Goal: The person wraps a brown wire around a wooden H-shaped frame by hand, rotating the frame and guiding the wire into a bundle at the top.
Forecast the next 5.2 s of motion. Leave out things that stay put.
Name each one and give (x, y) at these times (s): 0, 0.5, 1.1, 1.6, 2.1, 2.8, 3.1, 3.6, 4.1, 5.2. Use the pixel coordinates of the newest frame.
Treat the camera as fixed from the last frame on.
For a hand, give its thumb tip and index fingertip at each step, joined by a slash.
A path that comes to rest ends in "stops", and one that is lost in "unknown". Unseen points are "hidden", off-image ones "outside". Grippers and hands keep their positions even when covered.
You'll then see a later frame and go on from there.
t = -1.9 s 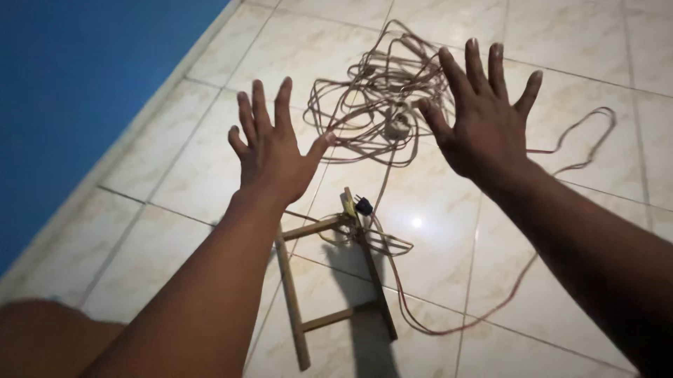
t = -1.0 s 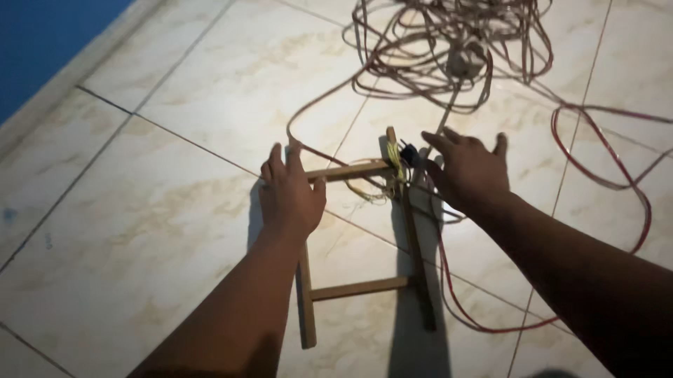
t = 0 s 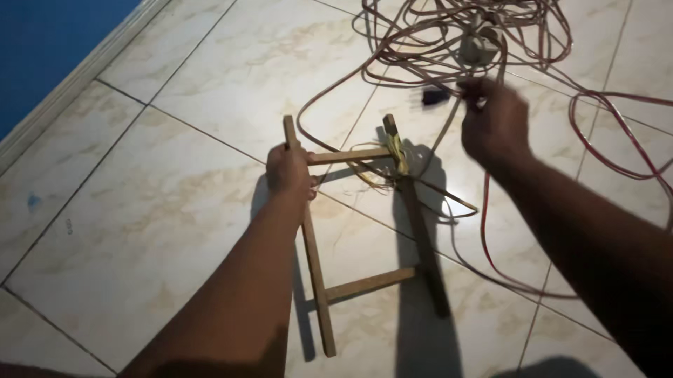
wooden H-shaped frame: (363, 223) (403, 186) (368, 228) (378, 234) (374, 235) (403, 246) (406, 173) (353, 163) (344, 124) (331, 96)
brown wire with black plug: (463, 94) (380, 64) (361, 104) (359, 109) (358, 106) (408, 50) (383, 78) (335, 125) (348, 158) (334, 159)
left hand: (296, 145)/(302, 152) (354, 49)/(352, 70) (348, 117)/(345, 104) (366, 135)/(365, 106) (352, 115)/(361, 94) (317, 82)/(347, 66) (279, 60)/(290, 54) (253, 112)/(264, 86) (248, 84)/(256, 97) (253, 63)/(236, 56)
right hand: (468, 96)/(464, 82) (406, 67)/(392, 58) (378, 114)/(376, 99) (367, 118)/(368, 108) (377, 116)/(377, 100) (497, 66)/(484, 62) (427, 120)/(412, 116) (419, 177)/(381, 165) (391, 206)/(383, 211) (381, 186)/(379, 186)

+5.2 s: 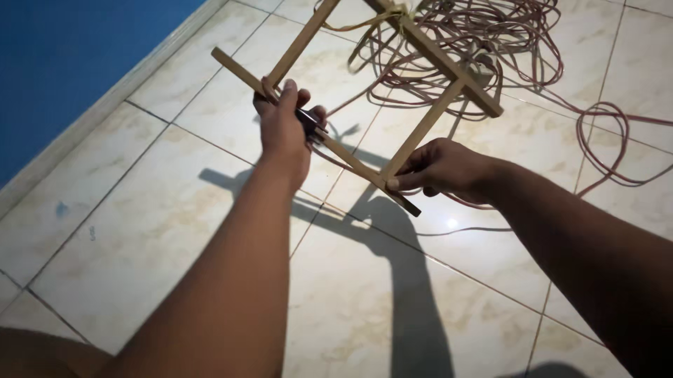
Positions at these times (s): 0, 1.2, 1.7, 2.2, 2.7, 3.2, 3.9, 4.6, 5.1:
wooden H-shaped frame: (360, 89) (376, 129) (388, 218) (402, 218) (400, 192) (435, 145) hidden hidden hidden
brown wire with black plug: (352, 168) (366, 172) (363, 152) (366, 144) (353, 160) (437, 24) hidden hidden hidden
left hand: (292, 81)/(277, 77) (331, 69)/(318, 58) (394, 117)/(388, 132) (399, 113)/(403, 115) (405, 98)/(400, 104) (456, 27)/(437, 38) unknown
right hand: (395, 185)/(394, 187) (380, 158)/(374, 149) (398, 120)/(397, 110) (407, 105)/(419, 96) (408, 94)/(411, 91) (457, 27)/(458, 24) unknown

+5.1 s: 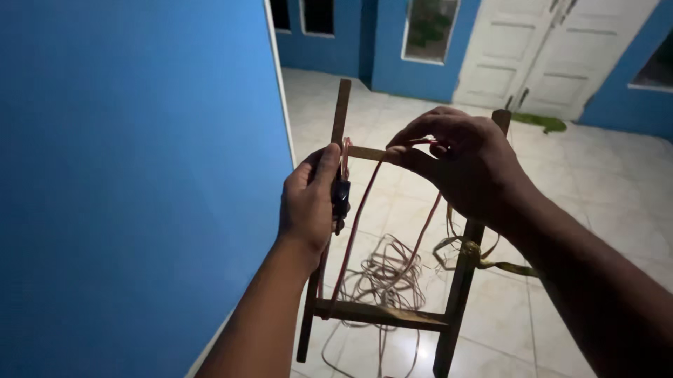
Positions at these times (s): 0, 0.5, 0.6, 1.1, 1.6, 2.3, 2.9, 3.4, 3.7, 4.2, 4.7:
wooden H-shaped frame: (397, 239) (432, 261) (443, 256) (485, 288) (469, 241) (387, 225) (375, 216) (411, 206) (420, 206) (409, 202) (413, 199)
brown wire with black plug: (373, 173) (387, 176) (388, 173) (450, 194) (432, 166) (387, 169) (397, 162) (397, 147) (395, 148) (375, 148) (381, 145)
left hand: (336, 143)/(347, 170) (390, 154)/(388, 181) (399, 162)/(394, 184) (448, 190)/(434, 165) (431, 182)/(428, 146) (401, 189)/(366, 161) (389, 176)/(374, 168) (400, 156)/(376, 150) (394, 153)/(373, 150) (356, 154)/(334, 149) (350, 153)/(339, 149)
right hand: (394, 158)/(394, 149) (406, 157)/(398, 152) (411, 153)/(399, 147) (466, 168)/(454, 170) (458, 158)/(448, 160) (404, 167)/(404, 171) (408, 161)/(403, 165) (421, 153)/(414, 160) (422, 152)/(414, 159) (444, 150)/(441, 150) (452, 138)/(459, 136)

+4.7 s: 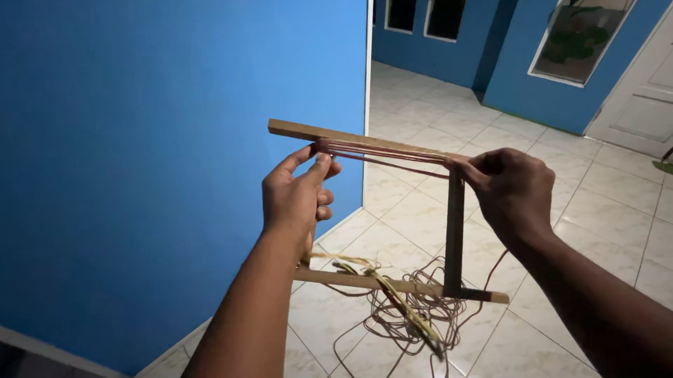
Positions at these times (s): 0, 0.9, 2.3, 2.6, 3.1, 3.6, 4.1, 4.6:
wooden H-shaped frame: (384, 215) (383, 218) (381, 217) (374, 222) (376, 225) (383, 237) (374, 217) (356, 204)
brown wire with black plug: (384, 155) (391, 158) (383, 155) (382, 159) (381, 163) (398, 175) (396, 176) (379, 160)
left hand: (327, 156)/(326, 149) (318, 155)/(320, 153) (314, 161)/(313, 158) (326, 175)/(318, 171) (323, 198)/(321, 184) (416, 202)/(381, 214) (373, 219)/(380, 168) (374, 180)/(362, 159)
right hand: (459, 165)/(472, 165) (470, 166)/(456, 182) (466, 156)/(448, 175) (456, 154)/(436, 174) (453, 144)/(430, 177) (425, 171)/(415, 189) (408, 179)/(404, 183) (388, 162)/(387, 164)

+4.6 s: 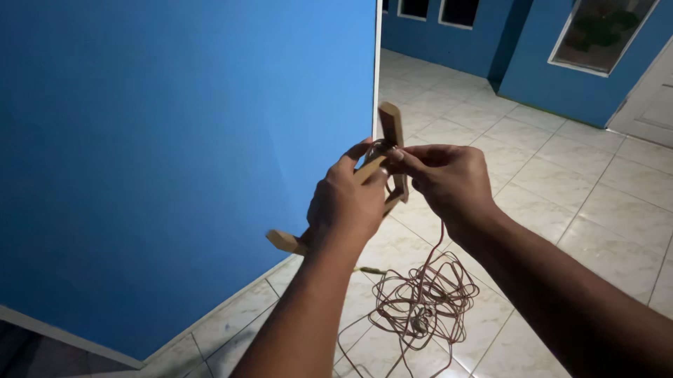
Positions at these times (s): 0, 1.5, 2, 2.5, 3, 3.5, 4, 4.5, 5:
wooden H-shaped frame: (363, 194) (351, 189) (357, 190) (360, 202) (367, 206) (401, 207) (396, 199) (384, 198) (380, 197)
brown wire with black plug: (387, 150) (399, 139) (396, 137) (384, 147) (384, 149) (410, 142) (404, 137) (391, 132) (389, 131)
left hand: (382, 170)/(369, 148) (356, 110)/(353, 101) (349, 113)/(353, 104) (328, 131)/(337, 131) (330, 144)/(317, 136) (340, 157)/(324, 148) (375, 194)/(343, 187) (344, 182)/(311, 185) (351, 189)/(327, 197)
right hand: (396, 152)/(395, 154) (447, 194)/(448, 208) (446, 187)/(439, 201) (451, 189)/(437, 195) (461, 172)/(444, 192) (503, 148)/(473, 166) (495, 143)/(462, 157) (496, 141)/(460, 154) (492, 138)/(456, 154)

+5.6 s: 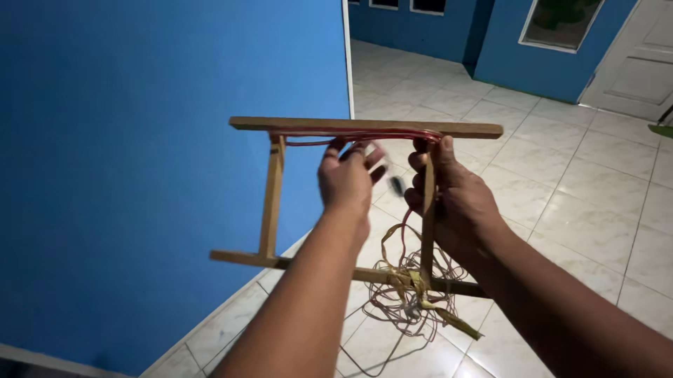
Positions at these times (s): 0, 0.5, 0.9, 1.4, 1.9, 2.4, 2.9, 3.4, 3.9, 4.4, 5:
wooden H-shaped frame: (352, 202) (358, 201) (349, 198) (313, 200) (325, 205) (340, 209) (349, 216) (376, 223) (408, 224) (412, 230) (400, 220)
brown wire with black plug: (357, 136) (356, 143) (346, 150) (337, 139) (347, 139) (351, 148) (369, 156) (408, 173) (407, 164) stops
left hand: (358, 155)/(359, 143) (418, 137)/(409, 134) (401, 142)/(401, 128) (381, 133)/(368, 130) (377, 133)/(389, 147) (426, 156)/(406, 163) (396, 179)/(397, 182) (407, 171)/(409, 178) (390, 164)/(395, 190) (404, 181)/(384, 201) (389, 168)/(384, 169)
right hand: (450, 134)/(422, 155) (433, 137)/(412, 166) (408, 149)/(408, 170) (410, 162)/(427, 153) (412, 151)/(404, 163) (416, 165)/(403, 177) (420, 158)/(409, 173) (421, 166)/(415, 184) (424, 160)/(410, 181) (425, 159)/(410, 176) (432, 151)/(411, 182)

